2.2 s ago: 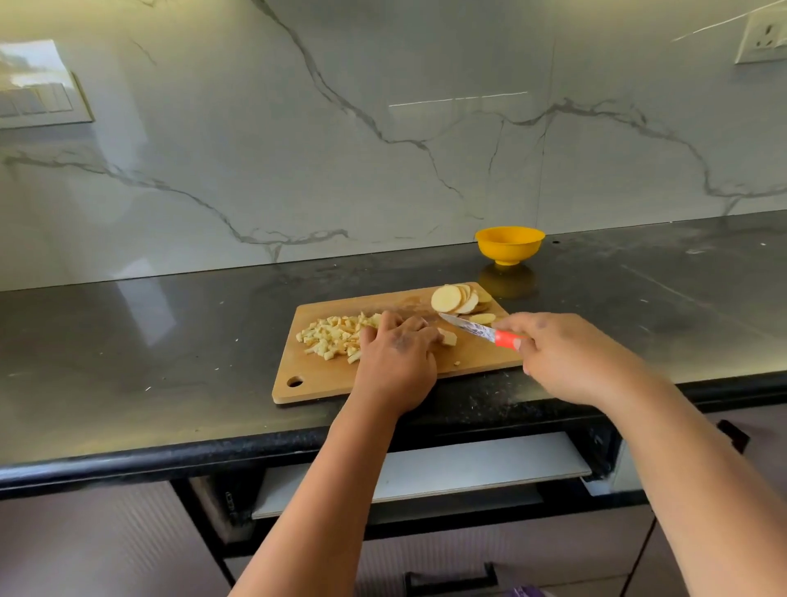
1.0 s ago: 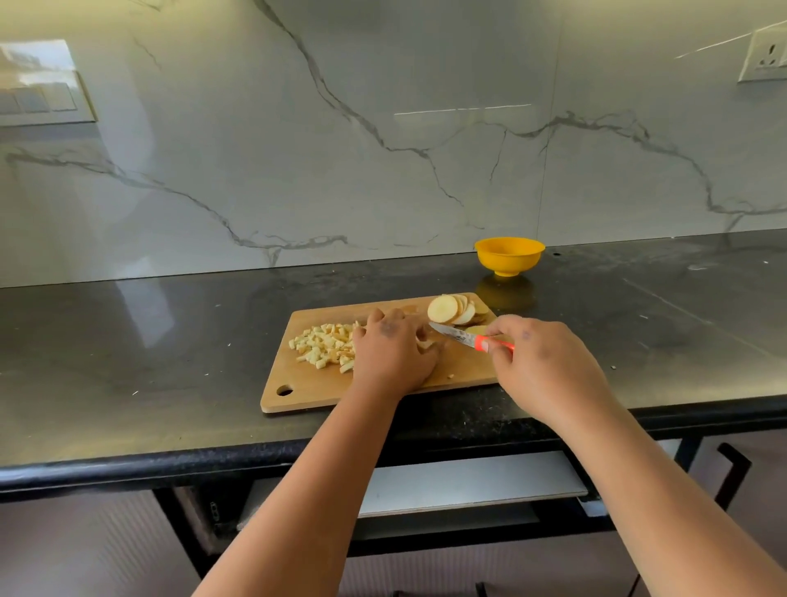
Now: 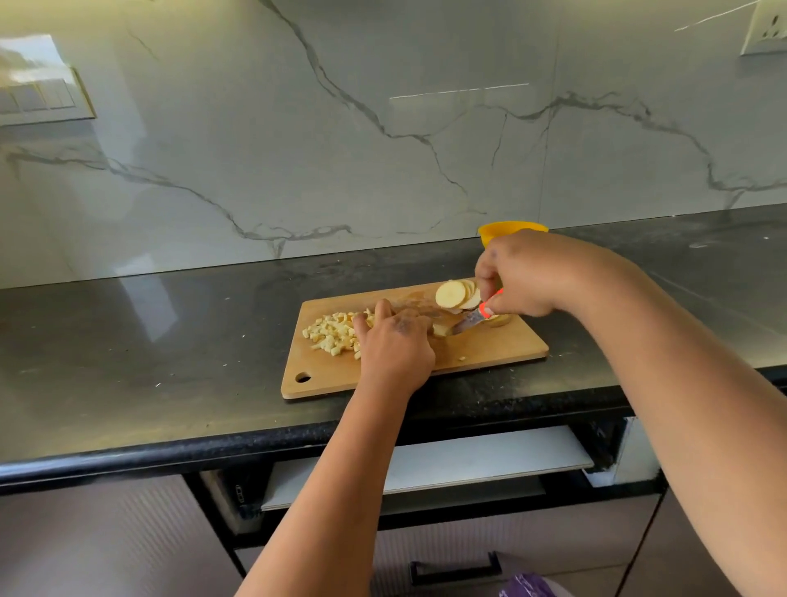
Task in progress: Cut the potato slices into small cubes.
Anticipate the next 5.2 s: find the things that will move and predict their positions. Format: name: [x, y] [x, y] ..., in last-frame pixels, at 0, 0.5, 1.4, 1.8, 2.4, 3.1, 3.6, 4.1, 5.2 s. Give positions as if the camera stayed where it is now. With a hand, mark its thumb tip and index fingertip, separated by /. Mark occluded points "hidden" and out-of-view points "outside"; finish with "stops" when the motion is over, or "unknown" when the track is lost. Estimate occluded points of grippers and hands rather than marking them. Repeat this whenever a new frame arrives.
orange-handled knife: [481, 313] [517, 310] [504, 323] [507, 334] [517, 325] [502, 327] [483, 334] [500, 325] [473, 339]
left hand: [411, 333]/[428, 329] [443, 312]/[420, 312] [450, 321]/[443, 320] [433, 310]/[430, 307] [445, 327]/[441, 329] [433, 327]/[444, 328] [426, 334]/[445, 331] [429, 329]/[438, 312] [424, 335]/[436, 338]
right hand: [482, 305]/[483, 305] [528, 304]/[533, 309] [516, 319]/[508, 314] [519, 322]/[505, 320] [527, 315]/[515, 314] [511, 316]/[502, 308] [492, 330]/[482, 330] [507, 322]/[509, 324] [477, 343]/[482, 347]

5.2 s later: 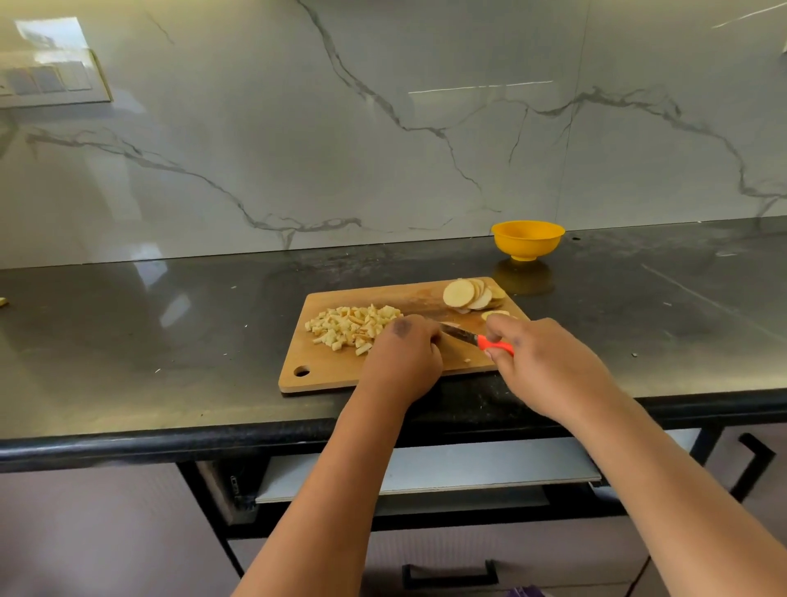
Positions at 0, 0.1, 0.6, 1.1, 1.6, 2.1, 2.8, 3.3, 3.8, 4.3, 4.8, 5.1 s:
orange-handled knife: [478, 341] [495, 347] [479, 338] [519, 348] [530, 303] [513, 309] [516, 308] [515, 306] [518, 303] [537, 290] [516, 306] [500, 326]
bunch of potato strips: [444, 329] [444, 329] [436, 329] [440, 329] [450, 326] [399, 326] hidden hidden hidden hidden hidden hidden
round potato slices: [459, 293] [459, 293] [459, 293] [459, 293] [459, 293] [459, 293] [459, 293] [459, 293] [459, 293] [458, 291] [441, 328] [444, 332]
left hand: [428, 334]/[441, 338] [428, 336]/[441, 335] [418, 334]/[407, 280] [422, 333]/[415, 291] [453, 322]/[458, 315] [390, 299]/[402, 306] [447, 333]/[449, 334] [393, 306]/[411, 309] [452, 292]/[429, 296] [477, 305]/[453, 278] [451, 345]/[449, 309] [450, 339]/[445, 321]
right hand: [483, 346]/[488, 349] [503, 342]/[507, 349] [483, 338]/[491, 338] [525, 343]/[533, 349] [536, 298]/[540, 307] [517, 308]/[522, 313] [521, 308]/[524, 307] [521, 305]/[524, 309] [529, 301]/[529, 306] [548, 290]/[549, 294] [525, 306]/[522, 300] [509, 322]/[497, 308]

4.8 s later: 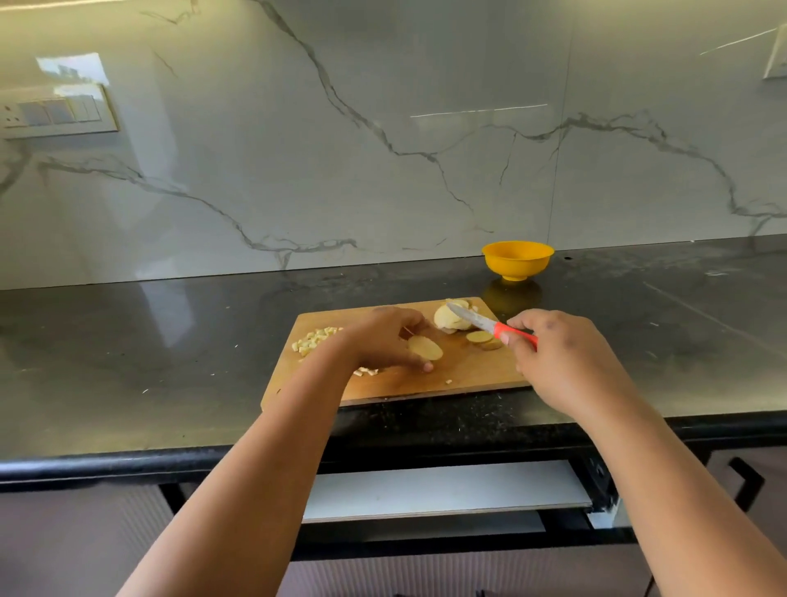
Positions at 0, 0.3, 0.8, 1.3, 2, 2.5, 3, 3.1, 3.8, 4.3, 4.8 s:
orange-handled knife: [496, 327] [479, 347] [446, 358] [474, 350] [473, 340] [449, 363] [480, 371] [464, 357] [453, 379] [443, 367] [446, 380]
left hand: [434, 366]/[433, 329] [433, 360]/[430, 342] [431, 355]/[428, 356] [428, 349]/[422, 346] [447, 356]/[428, 324] [429, 356]/[415, 350] [432, 357]/[414, 346] [430, 358]/[412, 340] [421, 354]/[414, 351] [397, 354]/[398, 329] [394, 355]/[400, 334]
right hand: [503, 327]/[502, 321] [487, 343]/[477, 329] [465, 364]/[454, 368] [485, 350]/[487, 348] [482, 342]/[485, 339] [457, 362]/[459, 371] [486, 364]/[490, 371] [471, 354]/[475, 359] [471, 383]/[464, 388] [450, 367]/[456, 373] [458, 381]/[454, 384]

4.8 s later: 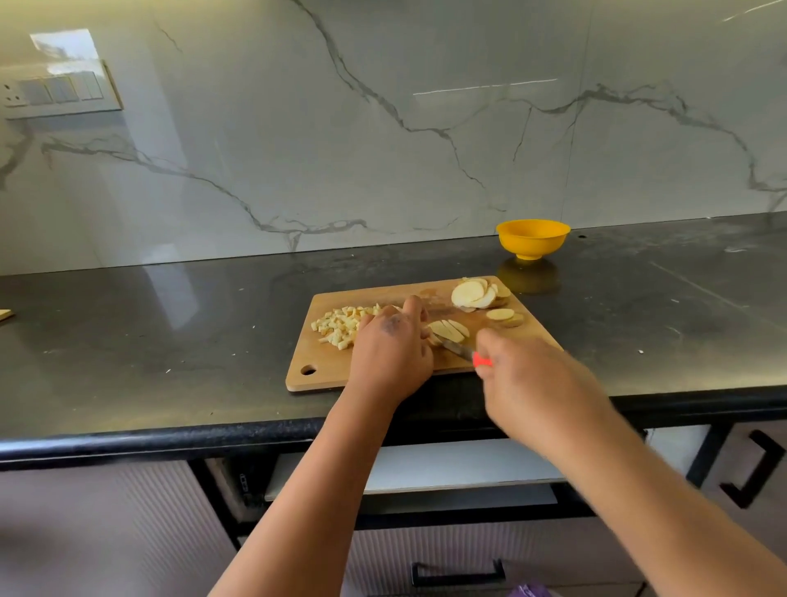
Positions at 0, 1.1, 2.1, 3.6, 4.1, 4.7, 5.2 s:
orange-handled knife: [473, 357] [522, 318] [489, 336] [486, 348] [483, 326] [472, 335] [469, 334]
left hand: [416, 334]/[422, 313] [459, 332]/[474, 312] [454, 331]/[449, 335] [452, 329]/[450, 327] [450, 331]/[437, 307] stops
right hand: [486, 358]/[482, 361] [528, 312]/[528, 312] [497, 342]/[493, 321] [504, 362]/[492, 358] [488, 333]/[492, 333] [476, 340]/[478, 344] [473, 342]/[476, 345]

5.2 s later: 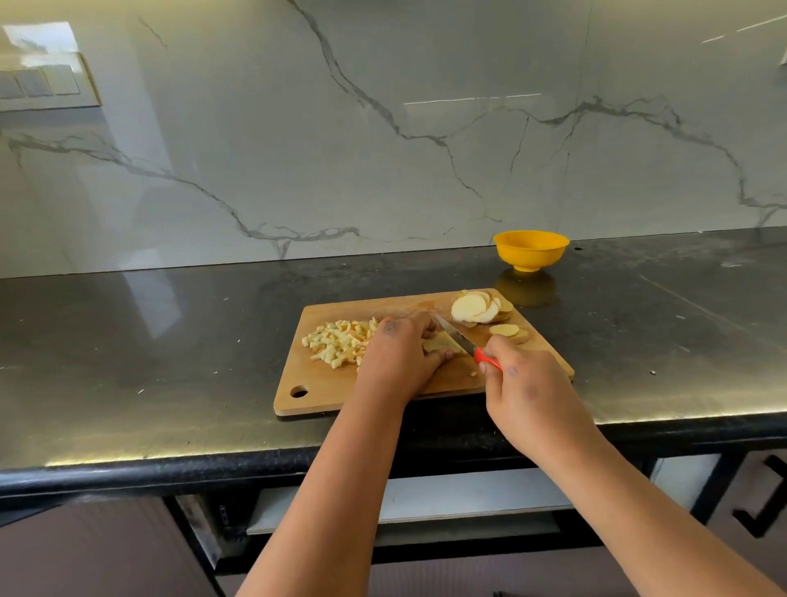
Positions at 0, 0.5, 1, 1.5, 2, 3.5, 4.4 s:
orange-handled knife: [475, 351] [486, 360] [474, 360] [499, 374] [479, 364] [518, 378] [534, 337]
round potato slices: [440, 345] [445, 343] [450, 341] [449, 341] [451, 342] [450, 342] [399, 355]
left hand: [452, 346]/[435, 324] [454, 348]/[437, 326] [448, 350]/[434, 331] [451, 348]/[435, 328] [419, 345]/[433, 352] [413, 350]/[428, 359] [411, 314]/[420, 315]
right hand: [479, 360]/[481, 363] [498, 370]/[489, 370] [486, 369]/[479, 369] [513, 387]/[502, 381] [491, 371]/[485, 368] [524, 376]/[523, 382] [541, 333]/[543, 342]

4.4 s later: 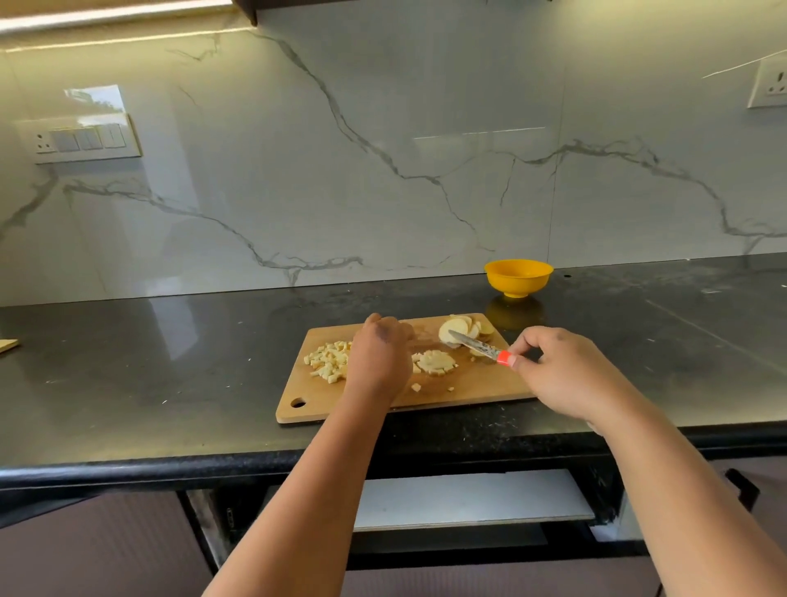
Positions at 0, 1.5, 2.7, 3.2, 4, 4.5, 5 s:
orange-handled knife: [498, 354] [495, 350] [503, 342] [508, 339] [486, 356] [470, 364] [462, 358]
round potato slices: [454, 330] [454, 330] [454, 330] [452, 329] [439, 365] stops
left hand: [398, 335]/[408, 336] [453, 359]/[459, 350] [438, 335]/[436, 315] [448, 324]/[441, 314] [450, 367]/[436, 351] [443, 365]/[437, 369] [444, 365]/[437, 367]
right hand: [504, 351]/[506, 359] [502, 350]/[502, 351] [514, 343]/[510, 341] [517, 340]/[513, 339] [491, 356]/[492, 349] [476, 358]/[485, 366] [479, 361]/[471, 347]

